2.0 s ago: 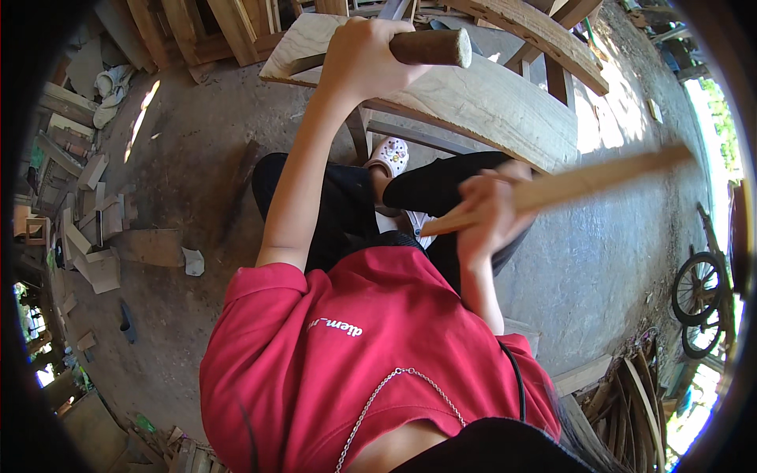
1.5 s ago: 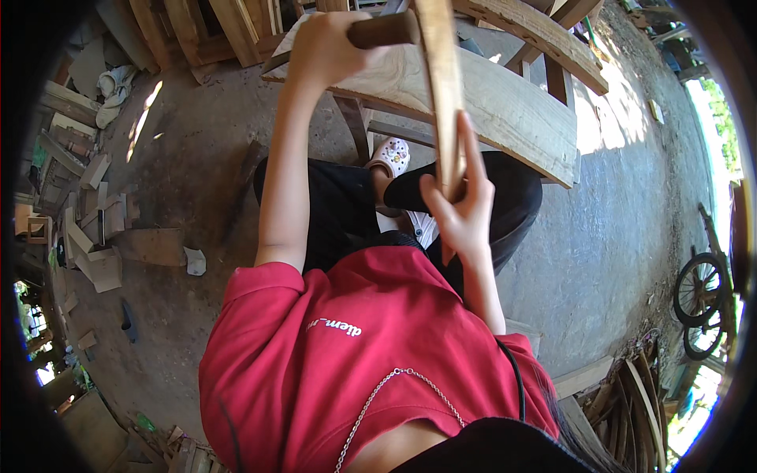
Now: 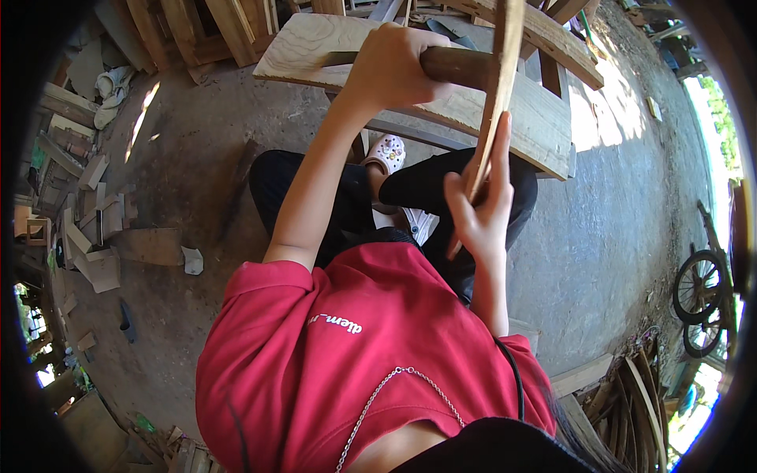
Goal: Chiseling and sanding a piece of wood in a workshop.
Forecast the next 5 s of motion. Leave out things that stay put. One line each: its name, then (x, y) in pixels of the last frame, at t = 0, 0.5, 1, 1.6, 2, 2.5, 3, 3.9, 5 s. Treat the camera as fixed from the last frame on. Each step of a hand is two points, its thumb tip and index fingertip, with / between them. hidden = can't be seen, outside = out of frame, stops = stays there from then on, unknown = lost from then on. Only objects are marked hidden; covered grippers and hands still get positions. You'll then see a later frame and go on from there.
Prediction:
wooden-handled chisel: (434, 63) (435, 63) (422, 63) (409, 49) (390, 49) (329, 19) (462, 86) (379, 37) (350, 51)
flat wooden stick: (492, 112) (586, 189) (477, 107) (568, 182) (536, 167) (436, 96) (612, 243) (459, 99) (397, 88)
left hand: (456, 83)/(454, 58) (448, 81)/(450, 55) (435, 78)/(431, 58) (431, 67)/(429, 41) (405, 61)/(407, 39) (355, 34)/(349, 14) (462, 103)/(471, 80) (404, 52)/(396, 33) (363, 61)/(353, 52)
right hand: (468, 180)/(516, 123) (517, 171)/(575, 151) (456, 180)/(493, 141) (493, 174)/(522, 152) (468, 167)/(532, 139) (407, 160)/(449, 101) (580, 217)/(624, 220) (427, 167)/(480, 122) (383, 160)/(435, 104)

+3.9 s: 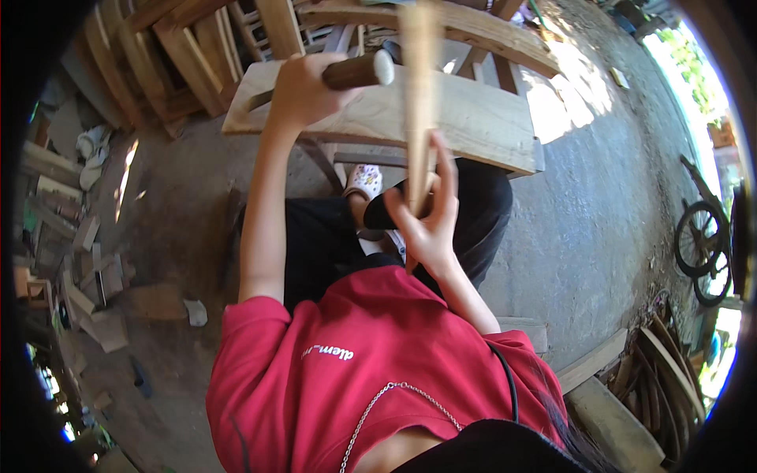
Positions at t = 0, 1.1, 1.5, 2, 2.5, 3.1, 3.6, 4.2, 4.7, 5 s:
wooden-handled chisel: (336, 76) (311, 93) (238, 97) (534, 180) (561, 171) (530, 140) (520, 133) (510, 127) (486, 111) (477, 98)
flat wooden stick: (419, 124) (359, 124) (363, 147) (584, 211) (587, 226) (615, 266) (558, 183) (591, 236) (548, 204) (531, 172)
left hand: (361, 86)/(351, 68) (325, 100)/(314, 93) (265, 94)/(259, 81) (531, 195)/(533, 175) (554, 173)/(546, 164) (520, 148)/(514, 132) (509, 151)/(509, 130) (500, 141)/(500, 109) (488, 127)/(482, 101) (487, 120)/(479, 92)
right hand: (399, 194)/(442, 142) (358, 195)/(396, 134) (370, 226)/(389, 151) (553, 227)/(593, 209) (574, 251)/(597, 233) (584, 239)/(612, 234) (522, 217)/(565, 185) (558, 225)/(595, 217) (520, 216)/(568, 194) (498, 216)/(546, 183)

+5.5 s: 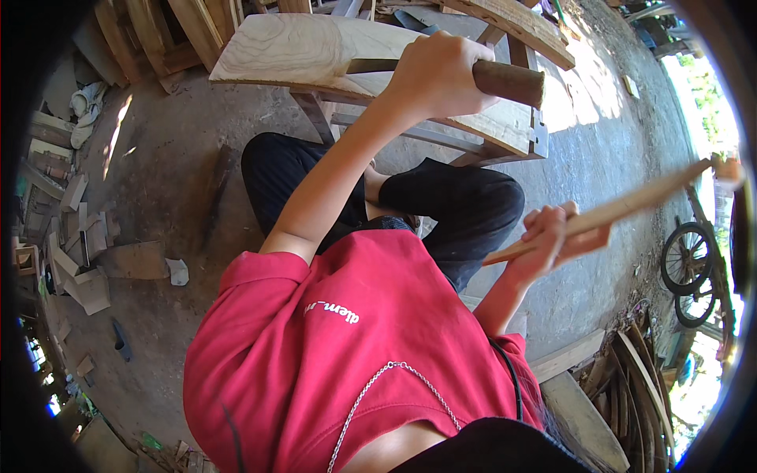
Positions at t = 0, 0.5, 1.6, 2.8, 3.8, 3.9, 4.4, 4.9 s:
wooden-handled chisel: (486, 77) (482, 80) (469, 83) (423, 52) (324, 26) (312, 25) (294, 25) (304, 24)
flat wooden stick: (598, 216) (527, 150) (516, 156) (505, 200) (476, 81) (372, 66) (430, 57) (444, 58)
left hand: (489, 92)/(483, 69) (487, 94)/(481, 75) (466, 93)/(462, 75) (431, 64)/(428, 46) (343, 38)/(335, 22) (337, 35)/(329, 19) (319, 34)/(313, 10) (328, 29)/(321, 14)
right hand: (535, 204)/(584, 191) (494, 192)/(541, 162) (490, 194)/(535, 164) (474, 187)/(515, 166) (400, 107)/(447, 67) (366, 117)/(399, 63) (388, 107)/(443, 56) (388, 114)/(440, 72)

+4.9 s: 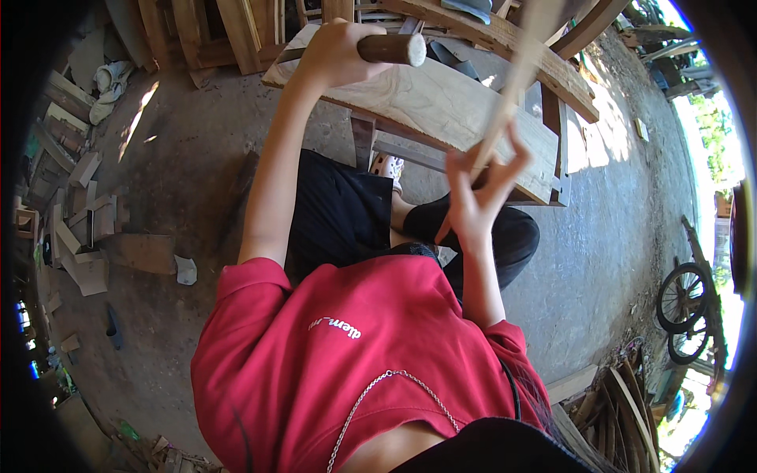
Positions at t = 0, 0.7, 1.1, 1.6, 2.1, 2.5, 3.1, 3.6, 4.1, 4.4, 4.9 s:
wooden-handled chisel: (369, 48) (518, 161) (480, 92) (419, 54) (365, 44) (352, 34) (483, 90) (407, 50) (374, 42) (354, 21) (583, 262)
flat wooden stick: (503, 112) (617, 245) (576, 209) (553, 189) (440, 111) (458, 115) (522, 138) (502, 108) (493, 154) (512, 145) (618, 338)
left hand: (392, 59)/(386, 42) (500, 160)/(515, 143) (481, 104)/(482, 87) (433, 65)/(430, 47) (386, 55)/(382, 35) (378, 44)/(369, 25) (481, 101)/(481, 85) (420, 64)/(413, 48) (390, 57)/(389, 38) (386, 33)/(382, 22) (575, 260)/(577, 250)
right hand: (447, 155)/(496, 123) (597, 222)/(626, 231) (522, 208)/(571, 199) (493, 189)/(543, 177) (419, 172)/(464, 131) (427, 172)/(472, 131) (510, 180)/(548, 165) (453, 165)/(508, 131) (441, 159)/(494, 127) (480, 192)/(520, 155) (614, 322)/(630, 333)

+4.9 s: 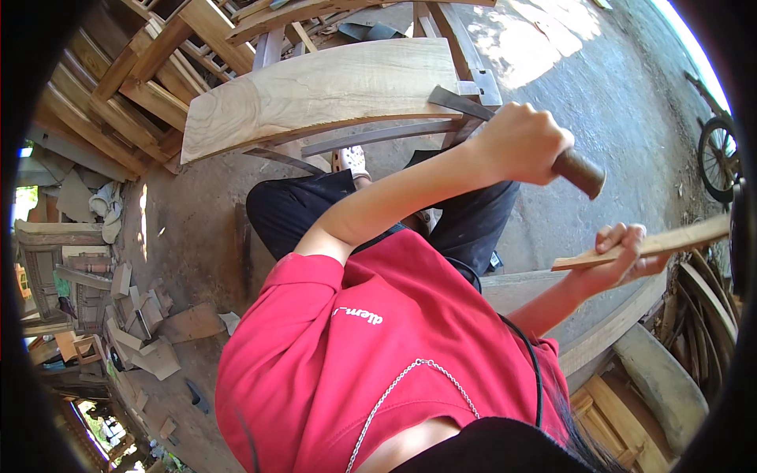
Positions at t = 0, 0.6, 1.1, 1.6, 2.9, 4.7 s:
wooden-handled chisel: (563, 162) (588, 126) (595, 84) (594, 94) (587, 104) (563, 103)
flat wooden stick: (651, 245) (673, 258) (679, 234) (670, 171) (674, 230) (628, 180)
left hand: (552, 164)/(549, 151) (575, 131)/(574, 120) (578, 95)/(575, 85) (578, 100)/(572, 89) (560, 106)/(556, 99) (545, 104)/(542, 95)
right hand: (635, 224)/(665, 232) (664, 237)/(689, 252) (667, 213)/(688, 209) (642, 191)/(662, 168) (638, 196)/(638, 187) (599, 188)/(623, 173)

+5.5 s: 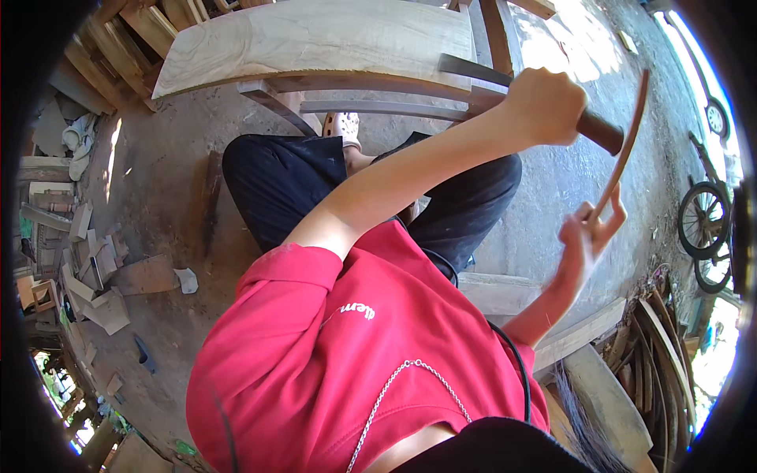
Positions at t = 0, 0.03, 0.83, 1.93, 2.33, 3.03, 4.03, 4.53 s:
wooden-handled chisel: (585, 123) (584, 119) (577, 118) (554, 78) (555, 78) (538, 66) (417, 1) outside
flat wooden stick: (615, 177) (615, 174) (623, 228) (601, 228) (570, 160) (545, 153) (457, 81) (487, 78)
left hand: (565, 119)/(564, 109) (563, 119)/(563, 109) (561, 113)/(558, 109) (539, 91)/(533, 77) (537, 90)/(529, 74) (524, 81)/(518, 68) (414, 19)/(408, 0) (310, 7)/outside
right hand: (574, 208)/(601, 187) (579, 209)/(608, 191) (589, 211)/(625, 210) (568, 207)/(617, 205) (539, 191)/(589, 178) (518, 173)/(566, 157) (434, 122)/(479, 75) (396, 99)/(439, 54)

